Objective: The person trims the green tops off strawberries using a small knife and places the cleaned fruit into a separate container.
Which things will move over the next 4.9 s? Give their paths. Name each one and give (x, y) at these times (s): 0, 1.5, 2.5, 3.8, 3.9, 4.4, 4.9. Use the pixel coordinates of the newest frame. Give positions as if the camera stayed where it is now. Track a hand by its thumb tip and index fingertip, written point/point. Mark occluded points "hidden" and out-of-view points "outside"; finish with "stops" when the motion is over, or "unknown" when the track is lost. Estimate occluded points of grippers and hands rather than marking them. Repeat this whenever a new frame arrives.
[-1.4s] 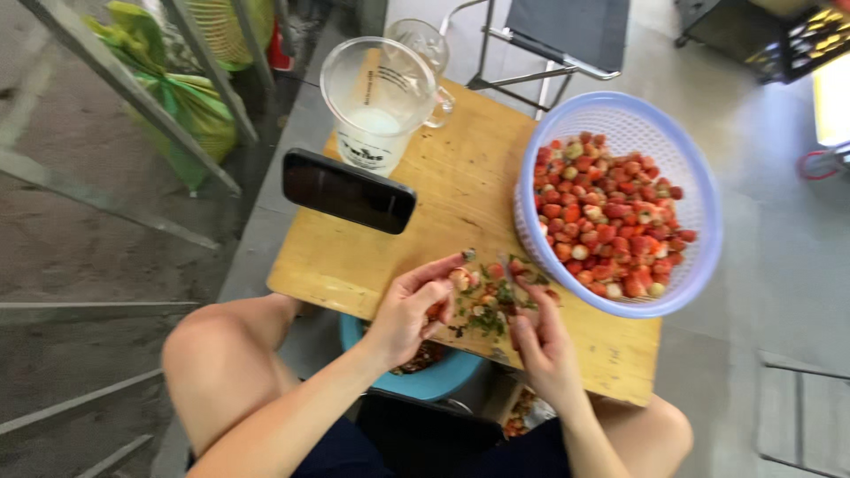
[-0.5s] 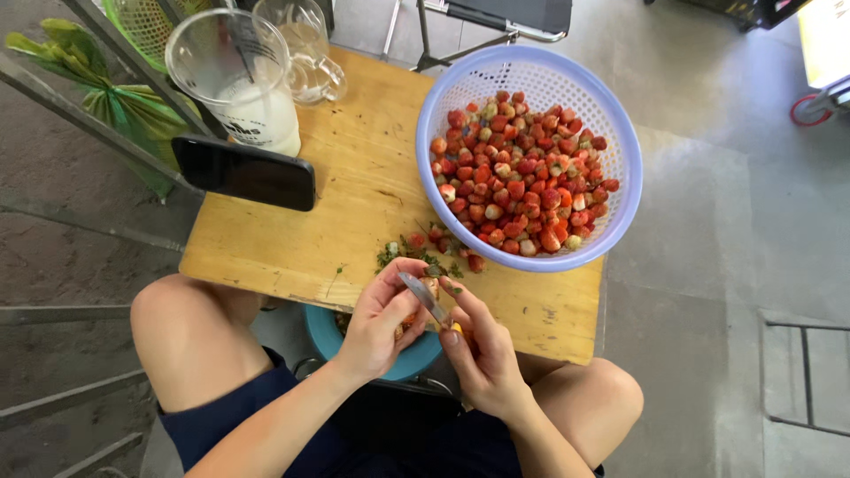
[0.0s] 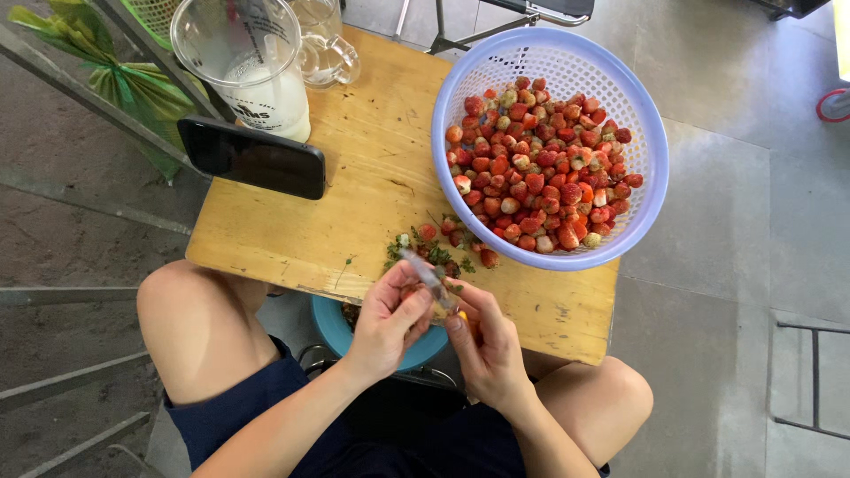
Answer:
small knife with yellow handle: (433, 284) (426, 269) (487, 274) (471, 261) (469, 261) (460, 280) (441, 263)
left hand: (428, 291)/(432, 281) (403, 279)/(419, 263) (562, 178)/(570, 155) (419, 259)/(424, 238) (419, 260)/(420, 242) (421, 262)/(423, 238) (428, 272)/(427, 248)
right hand: (452, 320)/(449, 287) (451, 301)/(456, 252) (473, 280)/(482, 274) (463, 285)/(463, 259) (466, 284)/(458, 258) (464, 290)/(452, 250) (456, 290)/(444, 254)

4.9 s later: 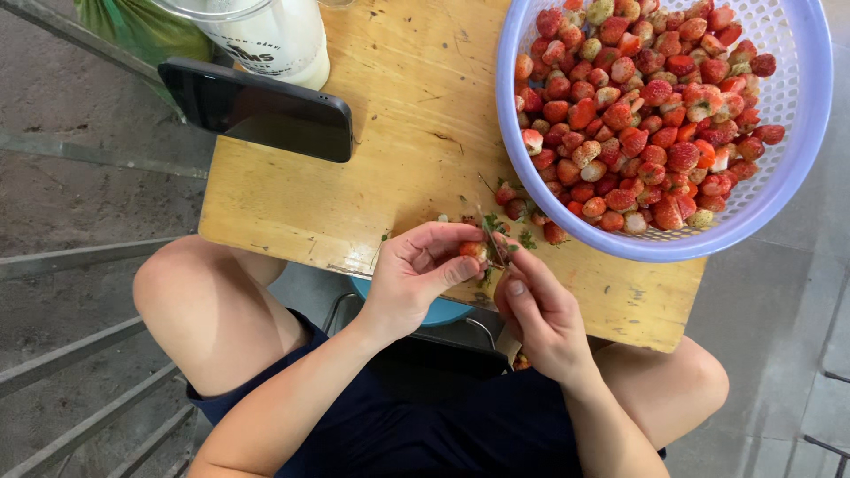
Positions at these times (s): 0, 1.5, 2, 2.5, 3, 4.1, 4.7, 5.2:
small knife with yellow handle: (495, 251) (506, 257) (474, 279) (472, 253) (506, 227) (545, 227) (520, 272) (547, 268)
orange-red strawberry: (471, 250) (455, 244) (470, 258) (465, 266) (452, 243) (443, 251) (448, 280) (447, 281)
small red strawberry with pale top: (554, 232) (554, 232) (554, 232) (554, 232) (554, 232) (547, 247) (490, 281) (490, 282)
left hand: (480, 265)/(478, 231) (466, 262)/(463, 222) (480, 271)/(477, 245) (480, 276)/(482, 250) (457, 257)/(458, 220) (439, 244)/(460, 239) (493, 293)/(493, 280) (498, 296)/(499, 269)
right hand: (513, 285)/(500, 240) (512, 281)/(508, 237) (489, 303)/(489, 247) (491, 289)/(488, 251) (513, 274)/(521, 226) (541, 263)/(560, 247) (490, 295)/(501, 277) (508, 290)/(514, 273)

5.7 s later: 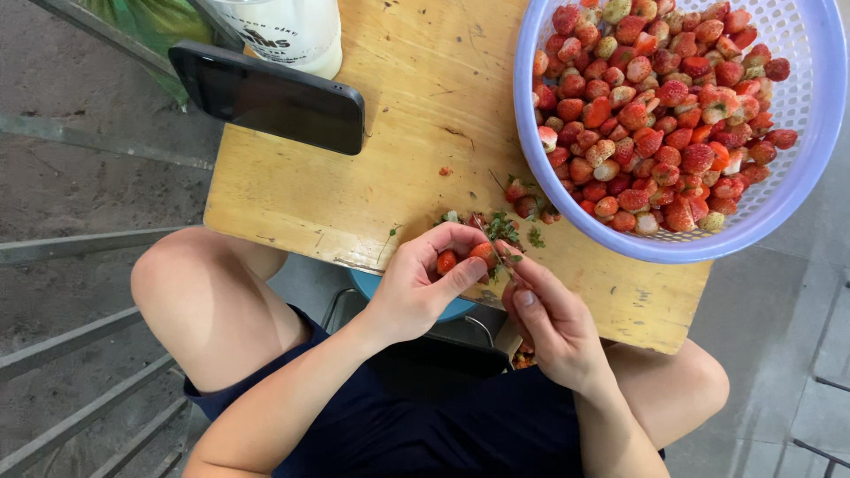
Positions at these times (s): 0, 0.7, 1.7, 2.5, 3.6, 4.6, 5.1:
small knife with yellow handle: (511, 270) (515, 236) (488, 249) (514, 220) (537, 262) (529, 219) (550, 231)
orange-red strawberry: (446, 263) (441, 262) (445, 266) hidden (441, 261) (427, 251) (428, 275)
small red strawberry with pale top: (482, 254) (482, 259) (481, 262) (476, 255) (483, 257) (467, 248) (464, 251)
dark red strawberry: (525, 206) (525, 206) (525, 206) (525, 206) (525, 206) (522, 225) (520, 236)
left hand: (485, 266)/(492, 247) (489, 267)/(491, 250) (489, 270)/(497, 251) (471, 248)/(493, 244) (480, 262)/(499, 244) (484, 277)/(475, 228) (482, 267)/(471, 233)
right hand: (519, 292)/(503, 252) (536, 286)/(520, 245) (510, 290)/(507, 254) (522, 279)/(535, 242) (507, 286)/(519, 258) (528, 235)/(544, 209) (517, 243)/(529, 227)

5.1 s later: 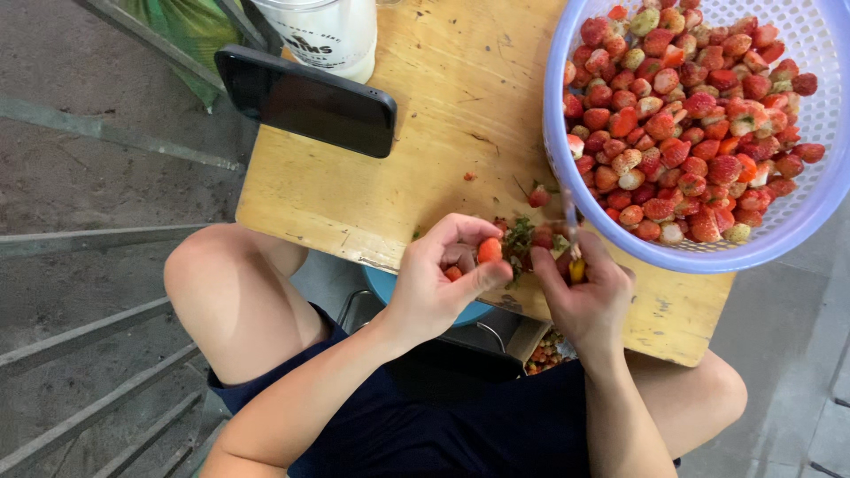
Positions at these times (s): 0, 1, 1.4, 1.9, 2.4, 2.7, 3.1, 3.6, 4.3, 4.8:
small knife with yellow handle: (572, 235) (565, 248) (562, 258) (565, 267) (537, 244) (500, 263) (501, 249) (534, 232) (557, 224) (554, 216)
orange-red strawberry: (453, 274) (473, 271) (480, 274) (472, 264) (466, 256) (460, 254) (464, 257) (458, 252) hidden hidden
dark red strawberry: (543, 239) (518, 268) (517, 274) (520, 265) (504, 244) (500, 241) (506, 245) (497, 241) (462, 225) (466, 265)
left hand: (508, 267)/(496, 234) (525, 277)/(525, 257) (532, 291)/(528, 260) (517, 273)/(525, 262) (504, 258)/(507, 239) (505, 253)/(505, 230) (510, 257)/(507, 236) (485, 244)/(498, 228) (466, 238)/(465, 225) (476, 283)/(455, 258)
right hand: (539, 247)/(552, 231) (533, 276)/(520, 266) (525, 282)/(524, 280) (530, 287)/(533, 293) (543, 275)/(553, 233) (517, 298)/(515, 245) (515, 281)/(517, 240) (550, 272)/(546, 233) (567, 248)/(578, 225) (572, 243)/(576, 215)

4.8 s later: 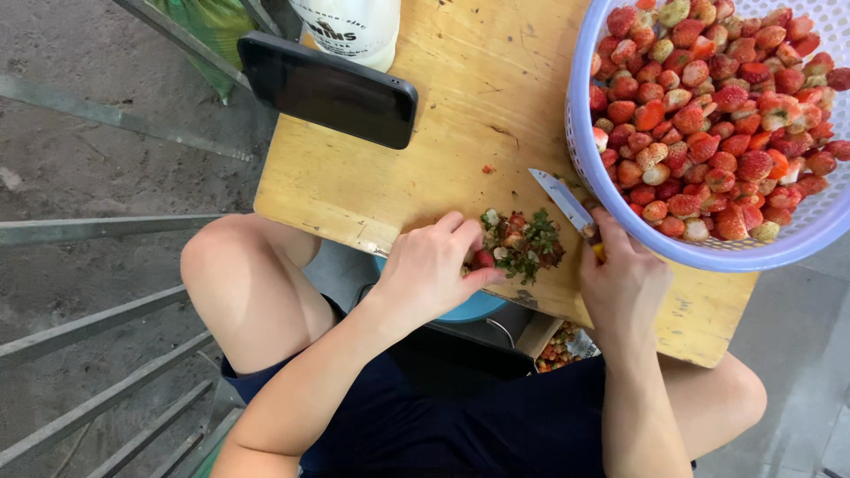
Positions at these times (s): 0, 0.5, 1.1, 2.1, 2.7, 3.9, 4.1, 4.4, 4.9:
small knife with yellow handle: (571, 212) (592, 272) (519, 265) (518, 251) (532, 255) (525, 251) (566, 248) (565, 234) (544, 209)
orange-red strawberry: hidden (481, 273) (473, 255) (475, 258) (476, 253) (485, 266) (484, 264) (463, 280) (458, 266)
small orange strawberry: hidden (538, 276) (519, 246) (518, 247) (516, 247) (526, 256) (528, 257) (501, 232) (478, 253)
left hand: (491, 278)/(470, 252) (525, 274)/(538, 266) (523, 270)/(517, 233) (530, 270)/(523, 246) (519, 257)/(524, 232) (535, 280)/(530, 261) (527, 270)/(535, 246) (488, 237)/(527, 220) (480, 219)/(506, 236)
right hand: (589, 240)/(594, 212) (523, 290)/(547, 264) (544, 294)/(539, 236) (530, 285)/(530, 243) (545, 293)/(550, 249) (538, 285)/(545, 252) (577, 283)/(568, 251) (556, 260)/(564, 241) (559, 230)/(563, 181)

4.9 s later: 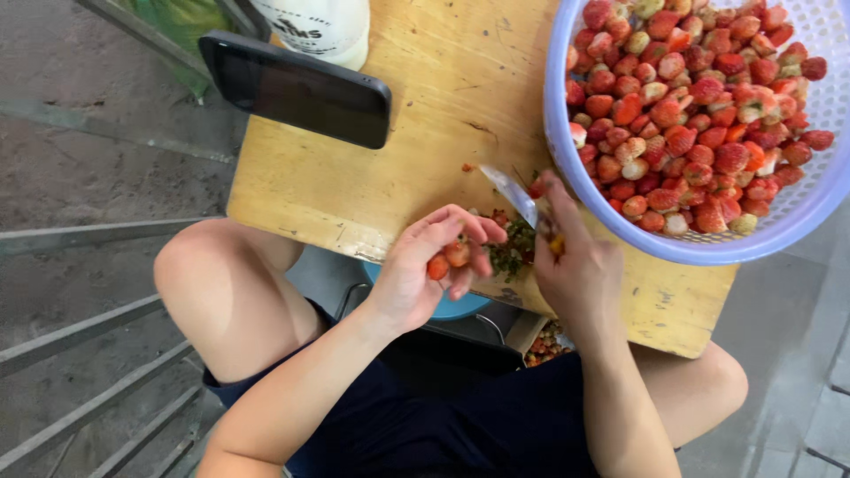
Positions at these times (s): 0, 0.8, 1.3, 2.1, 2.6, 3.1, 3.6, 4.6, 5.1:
small knife with yellow handle: (523, 206) (528, 262) (494, 249) (534, 251) (489, 265) (489, 259) (514, 261) (544, 241) (526, 271)
small orange strawberry: (457, 252) (457, 259) (442, 245) (449, 248) (445, 248) (441, 245) (449, 253) (444, 232) (471, 256)
bright red strawberry: (538, 187) (505, 253) (484, 233) (501, 241) (500, 233) (496, 235) (510, 240) (488, 221) (517, 257)
left hand: (458, 218)/(485, 234) (511, 268)/(507, 237) (491, 247)/(485, 217) (491, 243)/(505, 218) (489, 243)/(500, 199) (492, 247)/(492, 221) (498, 250)/(502, 231) (487, 226)/(500, 205) (507, 263)/(514, 240)
right hand: (539, 227)/(542, 177) (505, 264)/(528, 248) (514, 281)/(510, 226) (543, 258)/(540, 221) (512, 296)/(516, 233) (510, 289)/(510, 233) (523, 275)/(513, 235) (546, 275)/(554, 227) (521, 273)/(530, 267)

